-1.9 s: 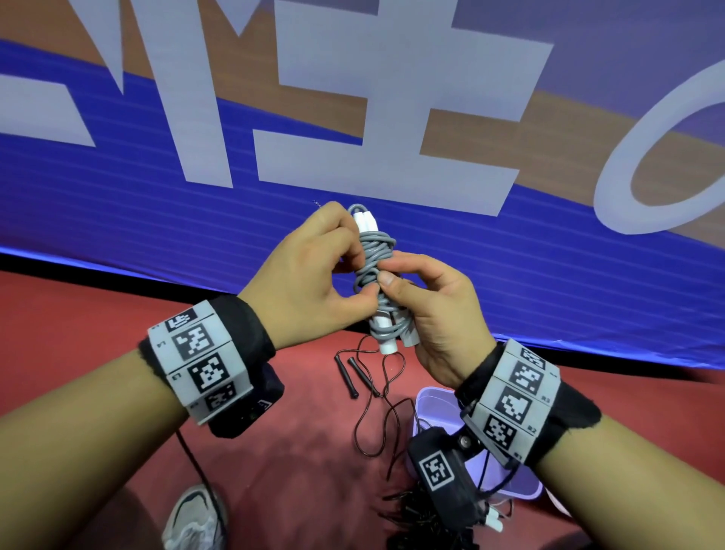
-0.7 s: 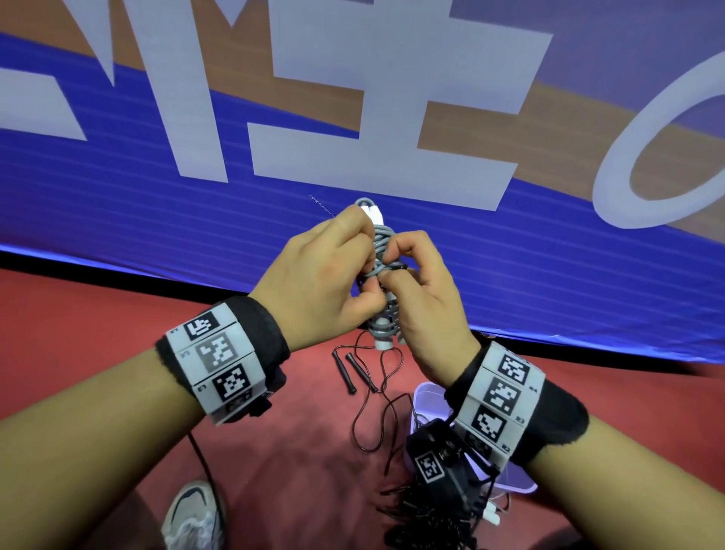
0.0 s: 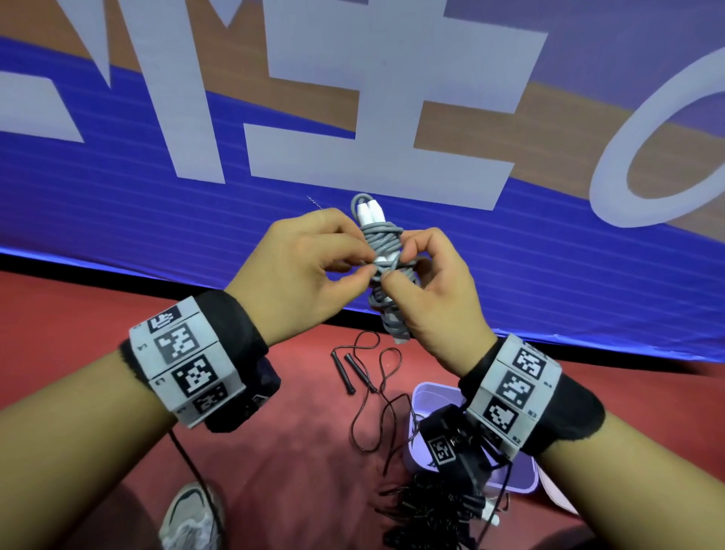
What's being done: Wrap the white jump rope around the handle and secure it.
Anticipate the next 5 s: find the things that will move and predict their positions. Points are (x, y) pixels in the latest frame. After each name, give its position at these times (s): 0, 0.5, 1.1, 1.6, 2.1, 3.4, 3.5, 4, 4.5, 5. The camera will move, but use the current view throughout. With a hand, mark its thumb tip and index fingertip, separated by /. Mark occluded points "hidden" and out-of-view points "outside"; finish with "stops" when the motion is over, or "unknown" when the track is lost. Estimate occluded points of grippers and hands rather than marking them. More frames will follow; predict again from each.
white-handled jump rope with grey cord: (385, 264) (388, 265) (378, 271) (384, 280) (406, 237) (383, 280) (390, 270) (420, 242) (382, 284) (419, 259)
left hand: (368, 263)/(371, 256) (369, 280)/(361, 284) (356, 262)/(351, 259) (370, 267)/(366, 266) (350, 257)/(356, 255) (385, 285)/(365, 306) (389, 282)/(370, 304) (385, 287)/(363, 309) (386, 277)/(390, 296) (388, 284)/(385, 307)
right hand: (386, 276)/(405, 262) (382, 280)/(388, 263) (364, 277)/(390, 260) (366, 315)/(384, 266) (391, 286)/(404, 245) (416, 313)/(410, 282) (423, 306)/(423, 288) (416, 293)/(425, 271) (381, 309)/(397, 277) (411, 276)/(438, 276)

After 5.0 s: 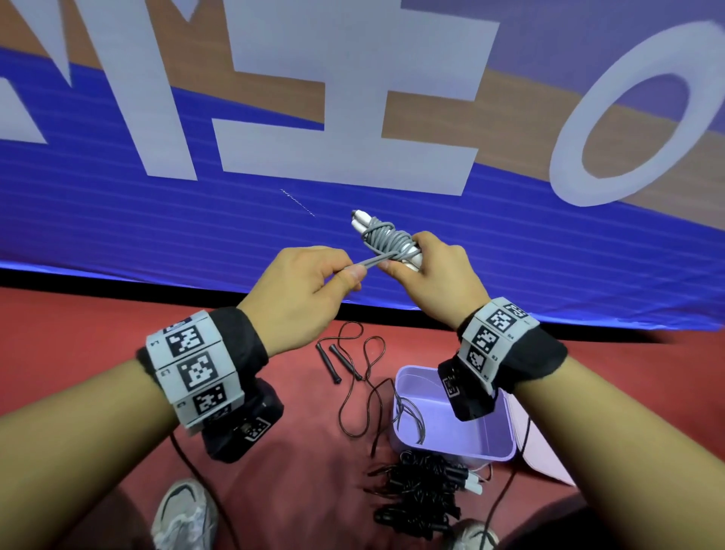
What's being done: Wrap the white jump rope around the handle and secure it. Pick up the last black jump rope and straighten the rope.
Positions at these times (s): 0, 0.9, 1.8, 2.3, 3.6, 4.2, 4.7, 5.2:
white-handled jump rope with grey cord: (387, 240) (428, 387) (368, 518) outside stops
black jump rope: (356, 380) (356, 380) (356, 380) (356, 380) (344, 363) (320, 387) (340, 331) (359, 269)
left hand: (357, 264)/(356, 287) (404, 412)/(401, 365) (348, 526)/(350, 505) (332, 437)/(342, 429) (287, 417)/(291, 415) (292, 377)/(292, 355) (322, 341)/(319, 357) (321, 230)/(327, 251)
right hand: (382, 258)/(408, 257) (423, 422)/(441, 386) (410, 534)/(396, 502) (376, 431)/(367, 419) (311, 391)/(321, 377) (332, 396)/(315, 381) (407, 268)/(394, 278) (376, 263)/(376, 244)

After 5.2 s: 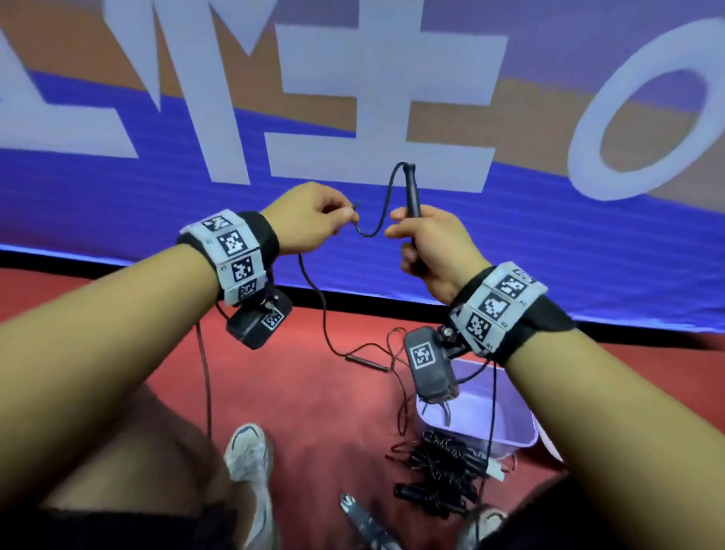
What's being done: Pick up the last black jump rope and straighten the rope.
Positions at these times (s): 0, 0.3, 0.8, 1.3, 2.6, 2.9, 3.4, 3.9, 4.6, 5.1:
black jump rope: (379, 244) (388, 222) (410, 189) (397, 221) (412, 210) (443, 193) (389, 237) (433, 204) (367, 248) (397, 217)
left hand: (349, 211)/(353, 229) (381, 221)/(371, 237) (359, 222)/(363, 231) (366, 212)/(365, 225) (385, 226)/(371, 243) (372, 223)/(369, 238) (388, 222)/(384, 236) (345, 228)/(334, 244) (341, 247)/(324, 257) (316, 243)/(308, 259)
right hand: (393, 238)/(393, 221) (382, 233)/(377, 212) (455, 153)/(454, 166) (414, 224)/(409, 196) (427, 194)/(430, 210) (513, 154)/(508, 166) (385, 236)/(390, 248) (502, 169)/(496, 182) (392, 211)/(403, 233) (480, 197)/(485, 198)

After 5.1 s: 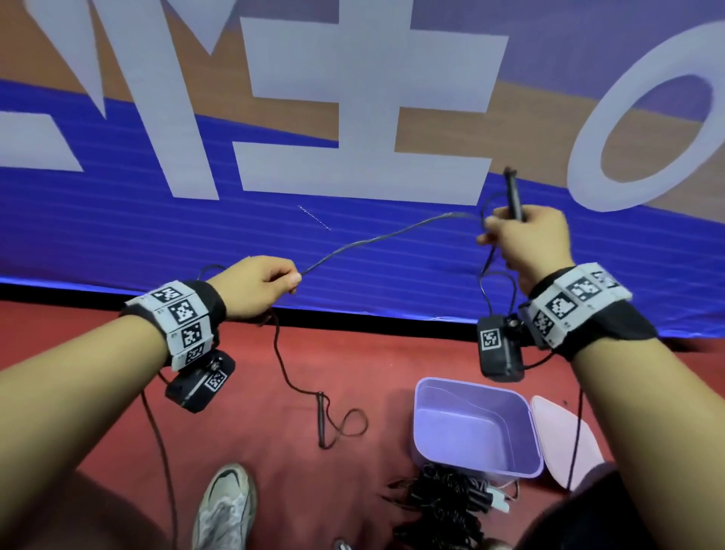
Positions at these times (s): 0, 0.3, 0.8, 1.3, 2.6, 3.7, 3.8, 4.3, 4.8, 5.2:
black jump rope: (391, 244) (354, 299) (361, 287) (392, 283) (339, 297) (368, 296) (355, 298) (409, 273) (375, 297) (379, 286)
left hand: (298, 275)/(289, 294) (347, 261)/(339, 276) (336, 265)/(312, 278) (331, 235)/(315, 260) (339, 260)/(327, 274) (351, 246)/(349, 270) (357, 244)/(354, 265) (316, 259)/(310, 276) (348, 221)/(338, 242) (333, 276)/(314, 293)
right hand: (484, 219)/(491, 222) (371, 264)/(371, 259) (407, 217)/(412, 236) (442, 234)/(446, 219) (341, 262)/(344, 270) (372, 249)/(369, 233) (359, 248)/(354, 261) (483, 162)/(477, 181) (391, 243)/(393, 223) (414, 198)/(412, 220)

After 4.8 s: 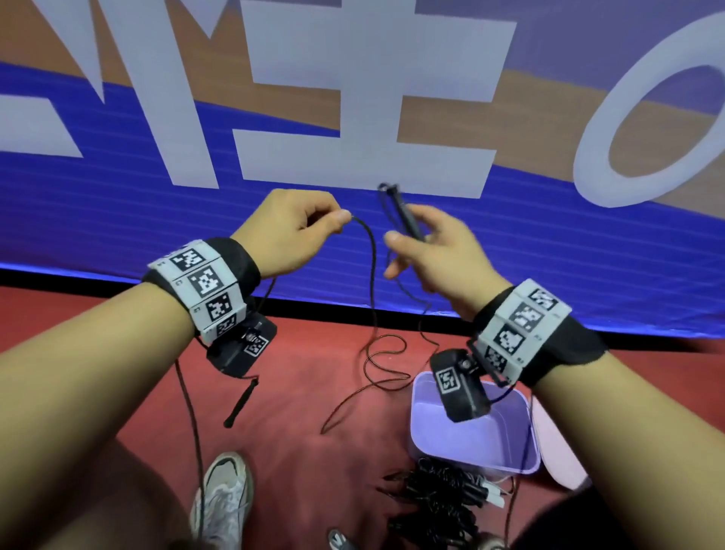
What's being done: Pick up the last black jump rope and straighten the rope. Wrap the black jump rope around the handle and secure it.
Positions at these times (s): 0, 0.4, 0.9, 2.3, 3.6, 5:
black jump rope: (373, 289) (376, 278) (395, 283) (416, 279) (396, 207) (374, 170)
left hand: (346, 210)/(336, 232) (331, 267)/(311, 284) (290, 253)/(280, 278) (305, 268)/(317, 262) (392, 208)/(408, 175) (360, 174)/(378, 190)
right hand: (390, 234)/(393, 214) (414, 188)/(411, 210) (470, 205)/(480, 193) (490, 185)/(485, 197) (392, 189)/(390, 178) (412, 181)/(404, 187)

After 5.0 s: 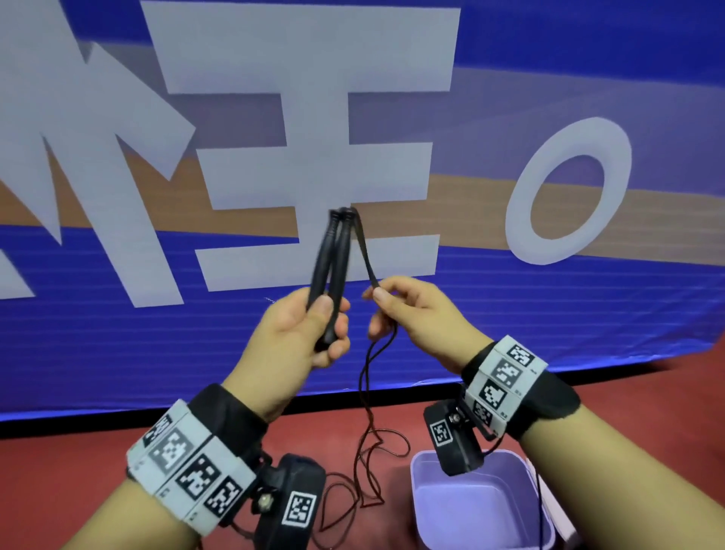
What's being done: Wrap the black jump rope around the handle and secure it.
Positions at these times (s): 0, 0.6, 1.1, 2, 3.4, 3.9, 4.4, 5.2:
black jump rope: (338, 289) (313, 287) (319, 290) (328, 292) (367, 426) (321, 331) (357, 352) (324, 344)
left hand: (325, 298)/(344, 311) (309, 294)/(323, 313) (308, 299)/(322, 314) (325, 296)/(322, 330) (354, 442)/(322, 452) (313, 338)/(304, 365) (337, 358)/(344, 389) (315, 346)/(302, 377)
right hand: (373, 292)/(366, 295) (331, 317)/(305, 300) (335, 314)/(317, 301) (342, 344)/(335, 361) (344, 381)/(362, 377) (349, 345)/(340, 359) (332, 392)/(362, 405) (352, 356)/(344, 358)

